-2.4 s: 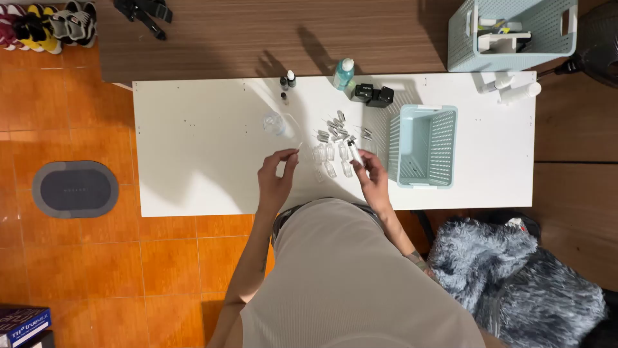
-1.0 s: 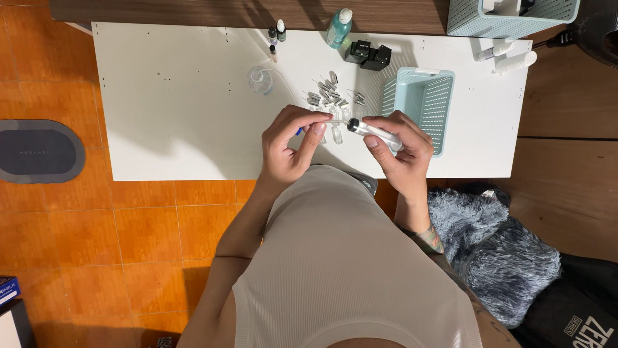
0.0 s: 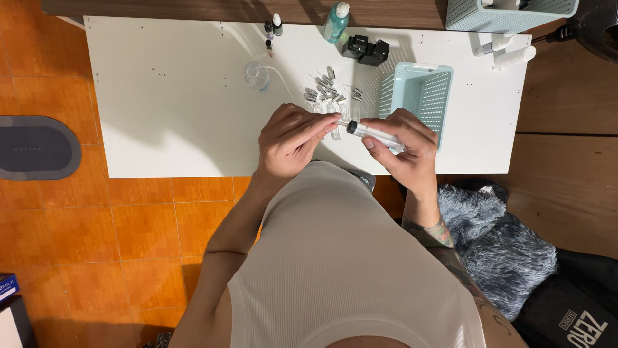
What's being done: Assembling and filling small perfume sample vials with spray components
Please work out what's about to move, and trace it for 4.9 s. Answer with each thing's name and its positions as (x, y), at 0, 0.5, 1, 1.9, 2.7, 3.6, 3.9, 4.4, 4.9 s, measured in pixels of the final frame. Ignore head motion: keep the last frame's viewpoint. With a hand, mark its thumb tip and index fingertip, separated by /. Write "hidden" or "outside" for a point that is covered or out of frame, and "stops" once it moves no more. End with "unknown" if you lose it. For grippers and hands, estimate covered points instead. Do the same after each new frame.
clear plastic syringe: (377, 135) (379, 143) (376, 144) (429, 144) (415, 158) (429, 132) (447, 113) (443, 115) (416, 110)
clear tube with blue adapter: (330, 122) (333, 130) (331, 133) (379, 131) (372, 144) (362, 110) (378, 93) (377, 93) (364, 75)
left hand: (329, 121)/(339, 116) (333, 129)/(343, 126) (329, 130)/(340, 129) (382, 132)/(386, 132) (373, 143)/(381, 142) (380, 144)/(374, 88) (371, 124)/(370, 91) (360, 108)/(362, 99) (365, 122)/(308, 74)
right hand: (363, 133)/(362, 122) (367, 139)/(364, 126) (364, 142)/(359, 129) (414, 146)/(413, 130) (402, 159)/(396, 141) (413, 132)/(413, 117) (447, 112)/(440, 97) (438, 114)/(433, 97) (427, 125)/(432, 94)

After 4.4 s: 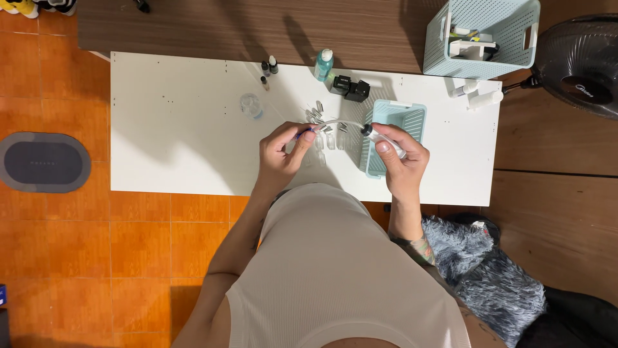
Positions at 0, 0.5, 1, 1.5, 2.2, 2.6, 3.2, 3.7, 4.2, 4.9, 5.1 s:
clear plastic syringe: (384, 141) (367, 137) (343, 146) (323, 140) (366, 133) (360, 142) (358, 141) (356, 140) (336, 137) (315, 135) (319, 138)
clear tube with blue adapter: (329, 122) (323, 107) (299, 119) (281, 116) (315, 95) (311, 117) (311, 114) (306, 111) (292, 108) (275, 106) (279, 104)
left hand: (313, 132)/(317, 126) (317, 144)/(272, 104) (324, 140)/(347, 132) (304, 141)/(326, 124) (292, 139)/(288, 119) (303, 126)/(322, 120) (305, 130)/(310, 117) (303, 136)/(299, 112) (321, 152)/(320, 129) (304, 140)/(329, 140) (308, 142)/(333, 144)
right hand: (379, 140)/(378, 127) (375, 150)/(379, 125) (350, 160)/(362, 145) (344, 160)/(343, 166) (381, 150)/(369, 159) (379, 154)/(367, 164) (376, 155)/(363, 163) (373, 153)/(360, 162) (355, 153)/(344, 160) (333, 157)/(333, 169) (336, 159)/(336, 172)

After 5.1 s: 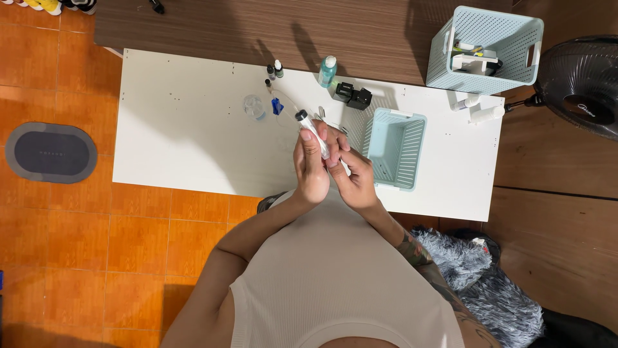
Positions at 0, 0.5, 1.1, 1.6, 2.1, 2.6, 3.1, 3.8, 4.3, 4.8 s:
clear tube with blue adapter: (276, 99) (277, 96) (278, 94) (277, 92) (276, 90) (273, 89) (272, 90) (269, 89) (265, 89) (262, 88)
left hand: (301, 136)/(326, 140) (303, 136)/(329, 139) (304, 134)/(330, 140) (303, 131)/(328, 137) (302, 130)/(329, 135) (297, 127)/(324, 134) (294, 127)/(321, 133) (290, 124)/(317, 130) (287, 124)/(312, 128) (283, 122)/(308, 126)
right hand: (329, 156)/(329, 169) (334, 161)/(330, 170) (337, 166)/(334, 174) (337, 165)/(334, 173) (337, 164)/(333, 172) (337, 166)/(335, 176) (338, 168)/(337, 179) (337, 171)/(338, 181) stops

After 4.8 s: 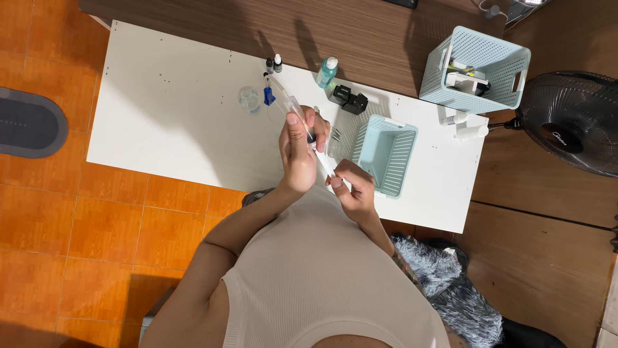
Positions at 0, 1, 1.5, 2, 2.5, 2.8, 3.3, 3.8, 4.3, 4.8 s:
clear plastic syringe: (309, 137) (328, 149) (324, 150) (323, 149) (325, 149) stops
clear tube with blue adapter: (268, 83) (312, 86) (315, 86) (314, 87) (316, 88) stops
left hand: (288, 120)/(312, 126) (321, 122)/(340, 132) (315, 116)/(342, 130) (312, 117)/(337, 133) (317, 118)/(340, 134) stops
right hand: (334, 176)/(331, 186) (314, 207)/(327, 156) (306, 203)/(318, 164) (306, 198)/(316, 165) (309, 196)/(319, 167) (308, 196)/(320, 167) (310, 192)/(320, 165) (310, 190)/(320, 166) stops

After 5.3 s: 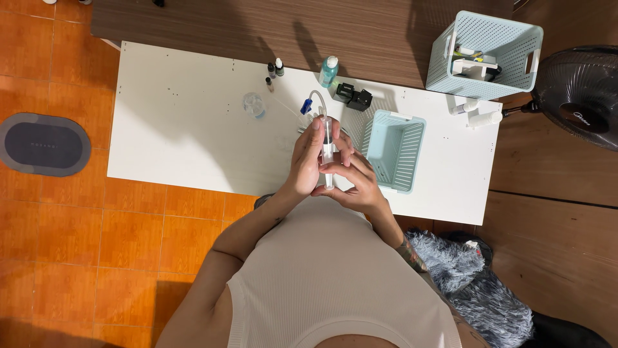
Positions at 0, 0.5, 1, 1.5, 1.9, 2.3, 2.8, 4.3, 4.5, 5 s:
clear plastic syringe: (328, 148) (327, 147) (329, 146) (326, 145) (328, 145) (328, 144) (318, 143) (308, 135) stops
clear tube with blue adapter: (314, 93) (312, 93) (313, 92) (310, 94) (309, 94) (309, 94) (298, 94) (279, 100) (276, 99) (275, 96)
left hand: (314, 124)/(340, 138) (313, 122)/(337, 138) (316, 120)/(339, 136) (313, 122)/(337, 138) (314, 123)/(338, 139) (313, 124)/(338, 140) (300, 123)/(331, 136) (295, 133)/(321, 135) stops
right hand: (317, 187)/(325, 169) (314, 186)/(321, 169) (316, 183)/(322, 168) (314, 180)/(321, 166) (316, 178)/(321, 167) (318, 175)/(324, 168) (321, 181)/(333, 164) (323, 161)/(323, 169) stops

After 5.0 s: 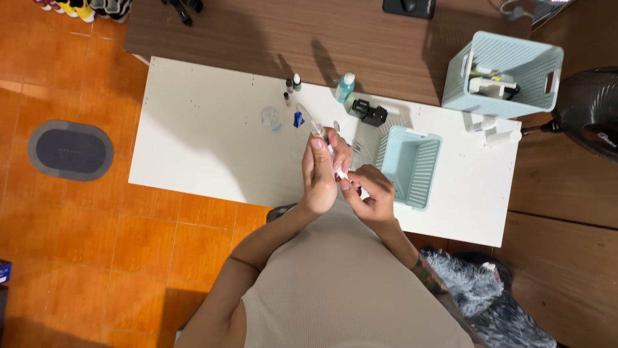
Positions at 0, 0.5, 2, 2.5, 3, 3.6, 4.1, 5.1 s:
clear plastic syringe: (327, 148) (325, 149) (347, 144) (411, 144) (422, 129) (435, 140) (444, 139) (363, 161)
clear tube with blue adapter: (298, 110) (295, 110) (297, 107) (345, 145) (357, 150) (369, 165) (379, 171) (349, 166)
left hand: (314, 143)/(338, 145) (309, 140)/(332, 143) (315, 126)/(334, 123) (369, 172)/(377, 162) (365, 156)/(373, 156) (368, 167)/(375, 184) (376, 173)/(380, 193) (315, 139)/(330, 153)
right hand: (344, 178)/(343, 181) (344, 180)/(343, 180) (385, 180)/(377, 181) (392, 146)/(389, 134) (411, 141)/(394, 127) (427, 151)/(410, 141) (436, 152)/(426, 143) (348, 175)/(339, 158)

